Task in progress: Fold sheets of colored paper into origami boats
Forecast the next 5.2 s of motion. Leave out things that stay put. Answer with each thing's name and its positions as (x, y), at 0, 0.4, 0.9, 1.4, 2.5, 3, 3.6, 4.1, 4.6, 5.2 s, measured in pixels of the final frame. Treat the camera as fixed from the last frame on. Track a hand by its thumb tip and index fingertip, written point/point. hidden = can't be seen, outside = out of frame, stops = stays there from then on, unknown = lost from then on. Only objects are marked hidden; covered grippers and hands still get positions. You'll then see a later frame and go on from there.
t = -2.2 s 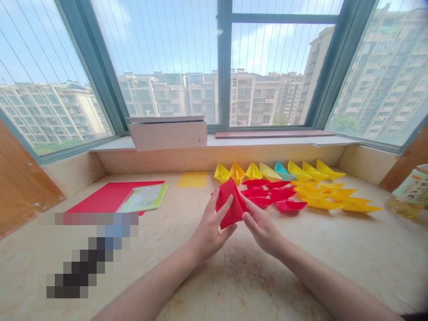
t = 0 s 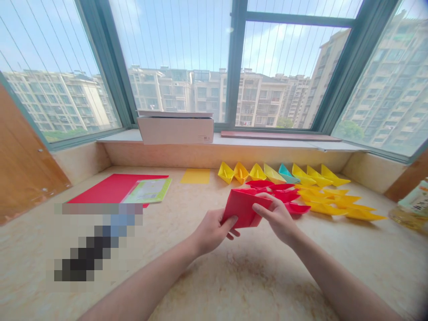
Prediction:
red folded paper: (243, 208) (244, 222) (242, 220) (243, 225) (242, 216) (242, 218) (241, 216) (244, 213) (248, 218) (247, 223)
left hand: (239, 218)/(241, 221) (235, 210)/(236, 229) (234, 208)/(234, 228) (234, 218)/(237, 216) (238, 218)/(240, 213) (237, 221)/(243, 219) (231, 224)/(240, 218) (233, 212)/(241, 210) (237, 221)/(245, 215) (239, 221)/(245, 221)
right hand: (252, 205)/(252, 202) (248, 211)/(244, 211) (246, 212)/(244, 210) (245, 215)/(243, 208) (253, 213)/(247, 213) (254, 218)/(246, 218) (255, 221)/(252, 222) (258, 209)/(254, 209) (260, 200)/(256, 213) (257, 206)/(248, 214)

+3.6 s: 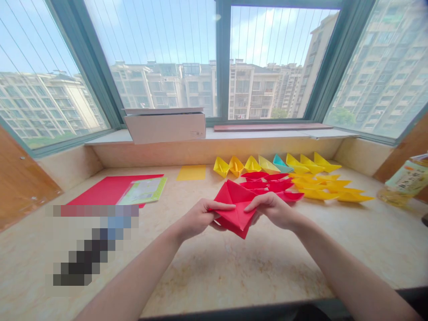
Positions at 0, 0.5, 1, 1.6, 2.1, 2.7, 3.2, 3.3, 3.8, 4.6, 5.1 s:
red folded paper: (236, 208) (239, 205) (243, 209) (242, 214) (240, 212) (238, 212) stops
left hand: (227, 217)/(236, 210) (227, 205)/(236, 202) (231, 213)/(240, 207) (234, 213)/(241, 212) (235, 211)/(238, 208) (237, 211)/(237, 211) (235, 211)/(238, 211) (236, 214)/(238, 213) (234, 213)/(241, 209) (225, 214)/(235, 206) (234, 214)/(238, 209)
right hand: (250, 211)/(247, 213) (252, 200)/(249, 200) (254, 191)/(250, 204) (251, 197)/(243, 206) (248, 200)/(244, 202) (248, 201)/(245, 197) (248, 200)/(244, 203) (247, 201)/(243, 198) (247, 207)/(240, 206) (244, 210)/(238, 196) (244, 207)/(243, 183)

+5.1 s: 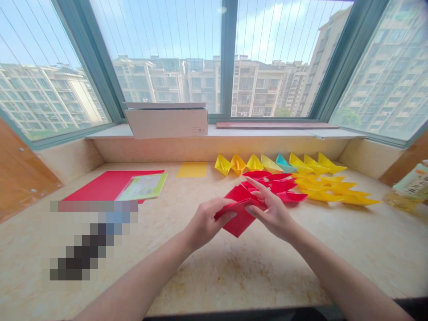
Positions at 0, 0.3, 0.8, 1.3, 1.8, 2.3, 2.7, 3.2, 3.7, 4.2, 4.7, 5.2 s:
left hand: (235, 214)/(239, 209) (233, 207)/(236, 204) (232, 210)/(237, 197) (228, 217)/(239, 209) (232, 228)/(237, 197) (221, 205)/(226, 209) (226, 202)/(225, 214) (233, 211)/(245, 212) (237, 214)/(246, 206) (244, 231)/(240, 199) (229, 218)/(238, 203) (229, 215)/(243, 212)
right hand: (246, 207)/(245, 182) (244, 213)/(242, 184) (253, 202)/(246, 197) (260, 214)/(251, 211) (257, 206)/(253, 203) (255, 205)/(237, 200) (252, 196)/(246, 205) (252, 201)/(247, 210) (254, 198)/(249, 186) (251, 206)/(251, 184) (259, 202)/(253, 193) (252, 198)/(248, 183)

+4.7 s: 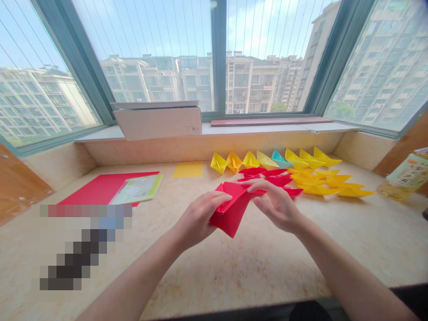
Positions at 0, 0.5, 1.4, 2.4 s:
left hand: (224, 218)/(232, 202) (223, 215)/(237, 211) (227, 221)/(243, 217) (223, 216)/(232, 204)
right hand: (253, 200)/(247, 191) (246, 196)/(242, 181) (249, 199)/(239, 181) (249, 206)/(237, 202)

